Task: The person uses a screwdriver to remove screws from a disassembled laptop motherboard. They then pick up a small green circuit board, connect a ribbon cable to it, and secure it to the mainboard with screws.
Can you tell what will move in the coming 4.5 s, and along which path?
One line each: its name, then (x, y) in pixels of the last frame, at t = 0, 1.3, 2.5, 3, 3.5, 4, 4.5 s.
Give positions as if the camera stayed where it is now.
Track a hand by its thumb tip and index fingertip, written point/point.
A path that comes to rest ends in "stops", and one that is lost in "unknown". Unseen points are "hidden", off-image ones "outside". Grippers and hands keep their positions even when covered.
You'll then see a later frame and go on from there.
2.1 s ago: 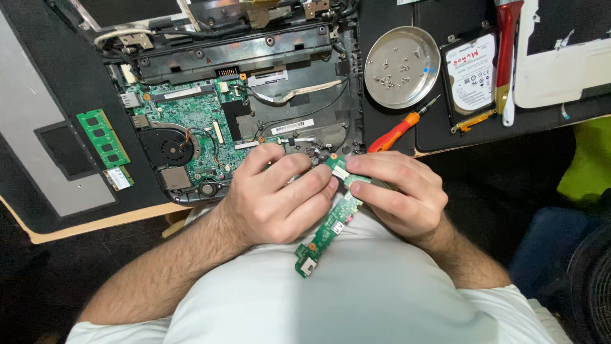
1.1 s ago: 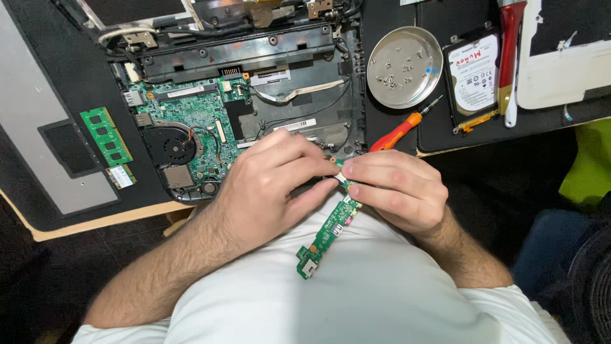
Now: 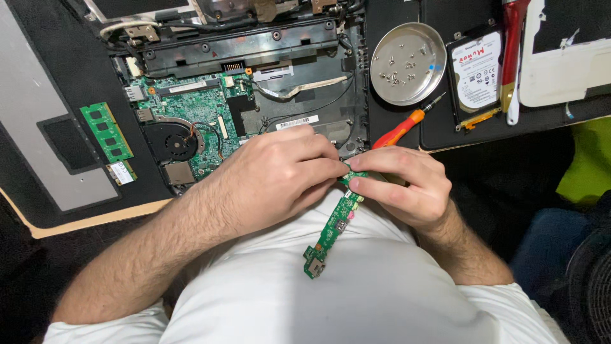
L-shaped green port circuit board: (342, 212) (360, 131) (358, 90) (364, 87) (369, 80) (353, 87) (354, 86)
left hand: (339, 176)/(343, 172) (311, 158)/(303, 160) (345, 153)/(335, 127) (322, 157)/(333, 118) (298, 152)/(317, 118) (345, 151)/(338, 122) (344, 142)/(341, 125)
right hand: (359, 184)/(351, 180) (363, 150)/(378, 143) (358, 138)/(365, 131) (369, 137)/(377, 126) (359, 137)/(369, 123) (352, 141)/(357, 128) (354, 137)/(355, 131)

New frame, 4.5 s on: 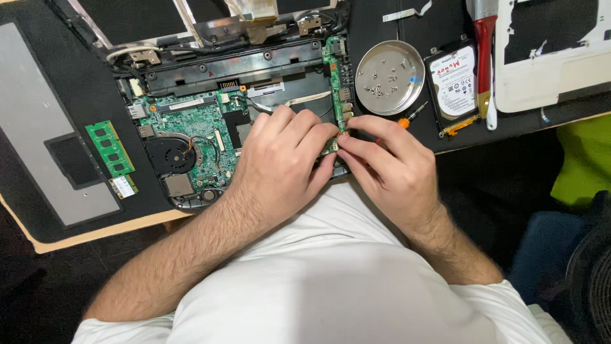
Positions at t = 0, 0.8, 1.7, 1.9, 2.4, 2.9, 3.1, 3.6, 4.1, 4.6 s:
red and orange screwdriver: (400, 125) (400, 125) (400, 125) (400, 125) (400, 125) (401, 155) (430, 169) (364, 165) (369, 147) (374, 156)
left hand: (333, 149)/(329, 134) (343, 145)/(334, 133) (333, 141)/(337, 118) (334, 144)/(337, 108) (319, 144)/(324, 107) (303, 169)/(302, 148) (311, 170)/(309, 157) (314, 153)/(303, 152) (309, 155)/(310, 144) (308, 163)/(303, 154)
right hand: (342, 145)/(343, 139) (352, 141)/(354, 147) (350, 154)/(358, 156) (351, 154)/(358, 156) (378, 149)/(377, 149) (408, 155)/(410, 145) (418, 171)/(436, 157) (357, 168)/(373, 161) (368, 150)/(376, 138) (378, 167)/(393, 148)

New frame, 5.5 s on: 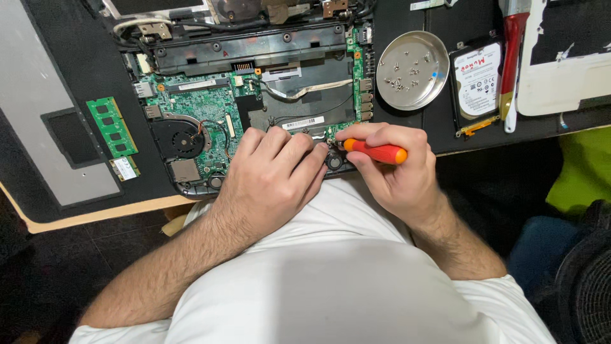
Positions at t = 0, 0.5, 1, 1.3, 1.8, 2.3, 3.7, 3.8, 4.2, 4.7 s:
red and orange screwdriver: (368, 150) (356, 152) (352, 159) (351, 159) (387, 167) (371, 170) (365, 176) (364, 175) (370, 170) (370, 166)
right hand: (351, 155)/(377, 141) (344, 157)/(350, 142) (344, 156)/(349, 148) (342, 156)/(347, 154) (362, 166)/(396, 173) (346, 168)/(377, 173) (346, 172)/(378, 184) (344, 170)/(375, 183) (346, 167)/(384, 170) (345, 162)/(379, 171)

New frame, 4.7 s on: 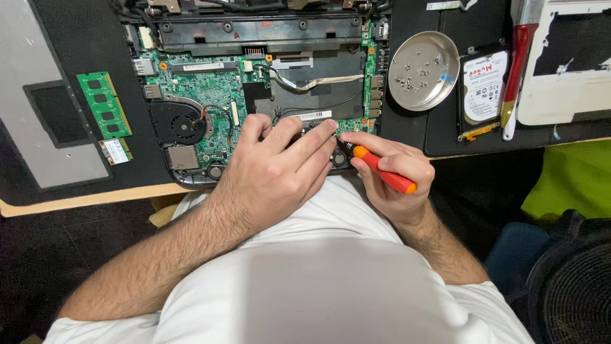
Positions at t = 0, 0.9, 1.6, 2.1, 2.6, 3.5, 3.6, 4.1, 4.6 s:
right hand: (351, 160)/(386, 171) (354, 157)/(382, 165) (353, 156)/(380, 162) (356, 156)/(383, 161) (357, 155)/(385, 164) (357, 153)/(383, 161) (357, 154)/(383, 162) (357, 154)/(384, 161) (355, 155)/(380, 157)

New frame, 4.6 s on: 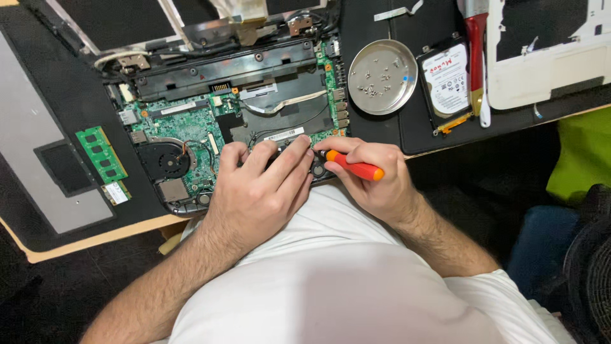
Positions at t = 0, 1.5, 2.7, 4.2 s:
red and orange screwdriver: (349, 164) (436, 106) (428, 106) (360, 146)
right hand: (329, 166)/(352, 165) (416, 102)/(448, 102) (407, 101)/(439, 101) (341, 151)/(369, 141)

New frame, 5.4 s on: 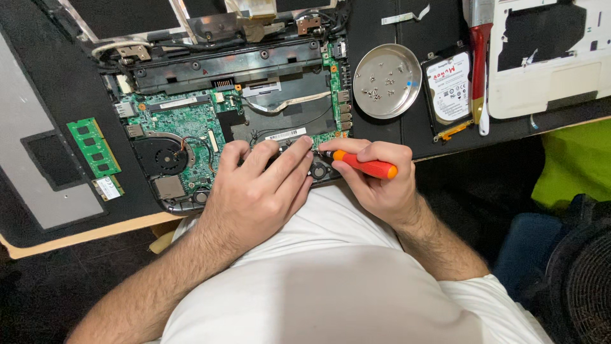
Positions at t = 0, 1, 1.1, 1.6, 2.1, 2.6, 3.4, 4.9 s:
red and orange screwdriver: (359, 162) (360, 168) (360, 168) (373, 178) (374, 179) (378, 169) (369, 163) (358, 163)
left hand: (311, 173)/(310, 155) (310, 174)/(308, 155) (311, 175)/(307, 156) (319, 158)/(310, 156) (320, 160)/(315, 158) (313, 166)/(303, 155) stops
right hand: (336, 164)/(365, 160) (336, 168)/(364, 175) (339, 168)/(366, 173) (349, 179)/(388, 174) (349, 180)/(388, 174) (355, 170)/(393, 167) (348, 163)/(382, 158) (335, 164)/(363, 157)

